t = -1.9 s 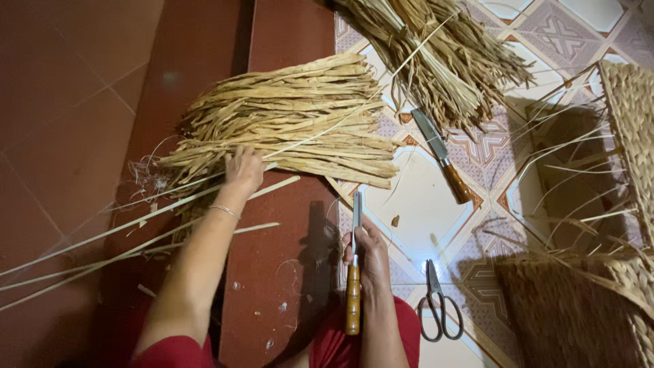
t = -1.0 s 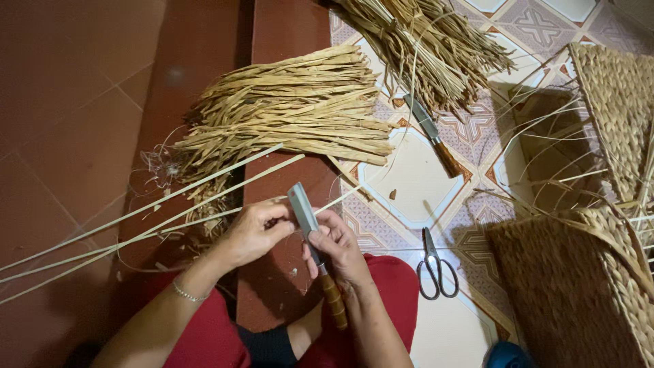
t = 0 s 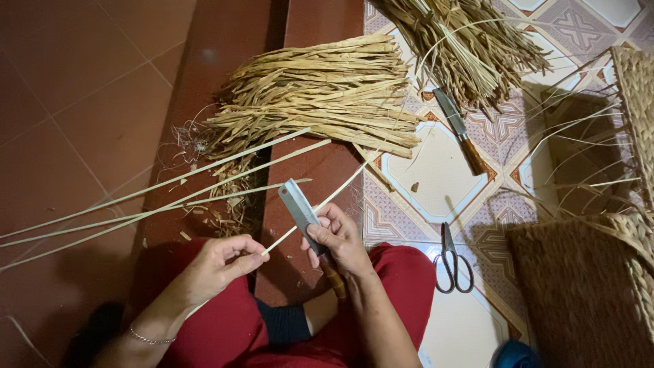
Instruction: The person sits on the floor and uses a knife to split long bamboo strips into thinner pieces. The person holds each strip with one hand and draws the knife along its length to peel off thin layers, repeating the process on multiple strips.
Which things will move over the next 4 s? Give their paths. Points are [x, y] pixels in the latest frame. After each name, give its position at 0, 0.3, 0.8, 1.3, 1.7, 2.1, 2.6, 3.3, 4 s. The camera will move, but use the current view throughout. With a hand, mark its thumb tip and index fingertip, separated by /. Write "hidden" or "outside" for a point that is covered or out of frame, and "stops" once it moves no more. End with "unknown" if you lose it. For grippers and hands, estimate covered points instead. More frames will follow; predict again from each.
wooden-handled knife with a square-tipped blade: [317, 241] [326, 237] [316, 249] [324, 245] [313, 255] [320, 252] [332, 245] [323, 262] [322, 262]
long thin bamboo strip: [280, 240] [279, 243] [277, 246] [279, 245] [286, 242] [287, 246] [287, 247] [288, 247] [298, 239]
left hand: [261, 261]/[268, 261] [256, 267]/[262, 269] [255, 264]/[262, 265] [258, 265]/[266, 260] [279, 250]/[282, 249] [272, 260]/[279, 262] [264, 266]/[271, 268] [289, 229]/[290, 231] [300, 241]/[298, 238]
right hand: [311, 227]/[309, 221] [321, 216]/[319, 208] [311, 230]/[311, 224] [321, 225]/[321, 219] [305, 240]/[306, 232] [317, 236]/[318, 227] [329, 225]/[328, 216] [317, 245]/[317, 232] [317, 243]/[317, 233]

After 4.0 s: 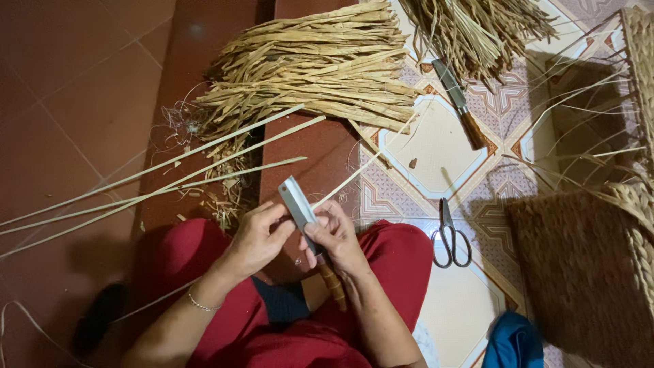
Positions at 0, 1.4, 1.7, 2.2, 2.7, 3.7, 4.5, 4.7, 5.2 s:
wooden-handled knife with a square-tipped blade: [315, 243] [327, 239] [335, 231] [345, 221] [362, 208] [348, 224] [370, 215] [374, 215] [380, 207]
long thin bamboo strip: [290, 221] [295, 232] [294, 235] [281, 241] [262, 239] [288, 232] [260, 239] [251, 234] [274, 219]
left hand: [293, 223]/[291, 220] [282, 242]/[288, 243] [275, 249]/[281, 252] [247, 264]/[254, 269] [204, 274]/[211, 274] [264, 247]/[269, 250] [200, 266]/[202, 270] [182, 262]/[186, 268] [236, 237]/[243, 234]
right hand: [309, 225]/[310, 214] [322, 219]/[323, 215] [333, 215]/[333, 209] [343, 202]/[346, 198] [362, 189]/[367, 190] [346, 203]/[351, 202] [373, 192]/[378, 188] [377, 189]/[383, 189] [385, 185]/[390, 182]

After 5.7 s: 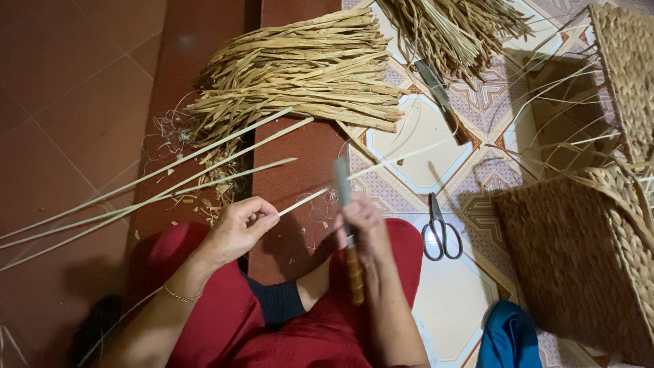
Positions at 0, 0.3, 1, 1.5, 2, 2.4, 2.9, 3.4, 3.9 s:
wooden-handled knife with a square-tipped blade: [348, 231] [319, 245] [321, 245] [363, 233] [302, 257] [313, 248] [330, 234] [305, 244] [329, 231]
long thin bamboo strip: [286, 211] [287, 213] [268, 214] [268, 208] [266, 214] [273, 211] [263, 220] [279, 219] [281, 226]
left hand: [276, 217]/[275, 218] [281, 218]/[280, 219] [276, 216]/[277, 213] [265, 213]/[265, 208] [264, 217]/[262, 214] [270, 214]/[271, 212] [248, 230]/[252, 229] [274, 223]/[272, 223] [268, 233]/[273, 239]
right hand: [342, 204]/[342, 200] [313, 224]/[309, 205] [315, 235]/[323, 189] [367, 205]/[375, 179] [294, 234]/[294, 203] [308, 229]/[308, 200] [328, 209]/[323, 190] [298, 224]/[298, 213] [329, 211]/[331, 203]

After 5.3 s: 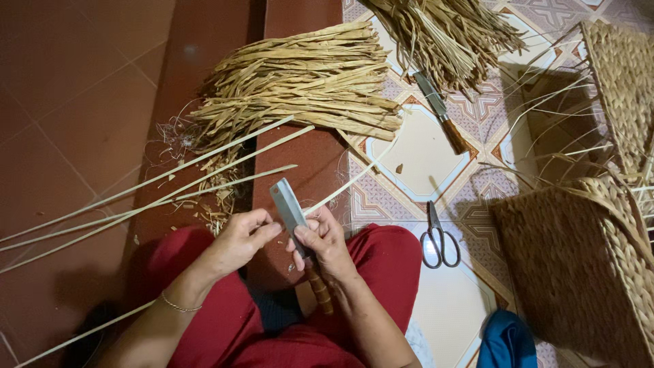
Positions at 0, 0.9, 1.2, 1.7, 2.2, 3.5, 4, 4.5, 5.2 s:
wooden-handled knife with a square-tipped blade: [304, 247] [284, 253] [308, 236] [320, 224] [358, 205] [307, 241] [315, 234] [408, 215] [308, 249]
long thin bamboo strip: [282, 227] [259, 237] [259, 240] [248, 250] [225, 247] [252, 221] [283, 212] [273, 213] [277, 222]
left hand: [279, 227]/[278, 235] [253, 236]/[254, 244] [248, 244]/[253, 253] [224, 263]/[230, 273] [176, 274]/[182, 278] [267, 224]/[270, 219] [280, 218]/[285, 212] [271, 219]/[277, 215] [283, 226]/[284, 221]
right hand: [299, 227]/[297, 218] [279, 237]/[275, 221] [303, 217]/[305, 211] [317, 204]/[320, 199] [360, 177]/[359, 179] [303, 222]/[301, 202] [311, 223]/[324, 191] [419, 192]/[431, 176] [304, 233]/[303, 214]

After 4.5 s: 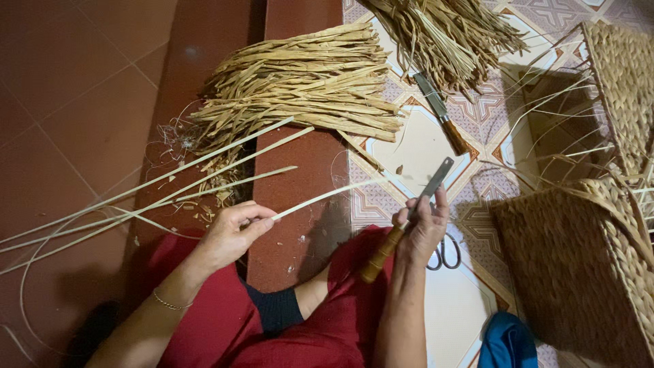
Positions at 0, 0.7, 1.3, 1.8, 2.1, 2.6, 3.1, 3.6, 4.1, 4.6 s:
wooden-handled knife with a square-tipped blade: [409, 219] [309, 254] [341, 244] [355, 237] [363, 234] [351, 234] [337, 247] [365, 236] [409, 226] [452, 230]
long thin bamboo strip: [274, 218] [278, 227] [289, 235] [273, 238] [264, 238] [269, 239] [287, 237] [273, 235] [246, 215] [212, 202]
left hand: [272, 224]/[278, 219] [283, 230]/[285, 225] [281, 240]/[286, 244] [259, 244]/[266, 249] [244, 246]/[252, 250] [255, 251]/[262, 244] [281, 244]/[286, 243] [265, 242]/[273, 241] [236, 225]/[244, 223] [210, 208]/[215, 203]
right hand: [420, 196]/[432, 180] [305, 238]/[304, 219] [342, 222]/[344, 216] [356, 218]/[360, 211] [367, 213]/[372, 209] [352, 215]/[358, 211] [336, 226]/[342, 217] [365, 211]/[373, 209] [415, 200]/[419, 202] [464, 194]/[462, 199]

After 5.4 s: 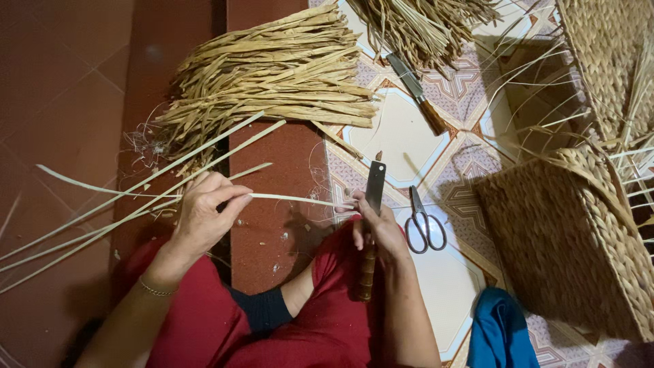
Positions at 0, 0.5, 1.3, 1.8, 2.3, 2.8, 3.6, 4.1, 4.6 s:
wooden-handled knife with a square-tipped blade: [371, 229] [357, 230] [374, 238] [328, 236] [355, 240] [349, 260] [358, 285] stops
long thin bamboo strip: [245, 195] [255, 209] [248, 210] [244, 224] [240, 221] [245, 217] [254, 215] stops
left hand: [250, 196]/[247, 191] [276, 211]/[280, 203] [309, 211]/[311, 208] [301, 210]/[300, 211] [307, 212]/[308, 214] [311, 218]/[315, 213] [328, 244]/[333, 238] [329, 247]/[335, 244] [327, 248]/[334, 244]
right hand: [362, 199]/[349, 195] [341, 211]/[340, 221] [361, 209]/[359, 210] [322, 231]/[334, 198] [351, 208]/[346, 194] [362, 234]/[334, 216] [375, 264]/[334, 249] [376, 267]/[335, 246] [372, 269]/[334, 248]

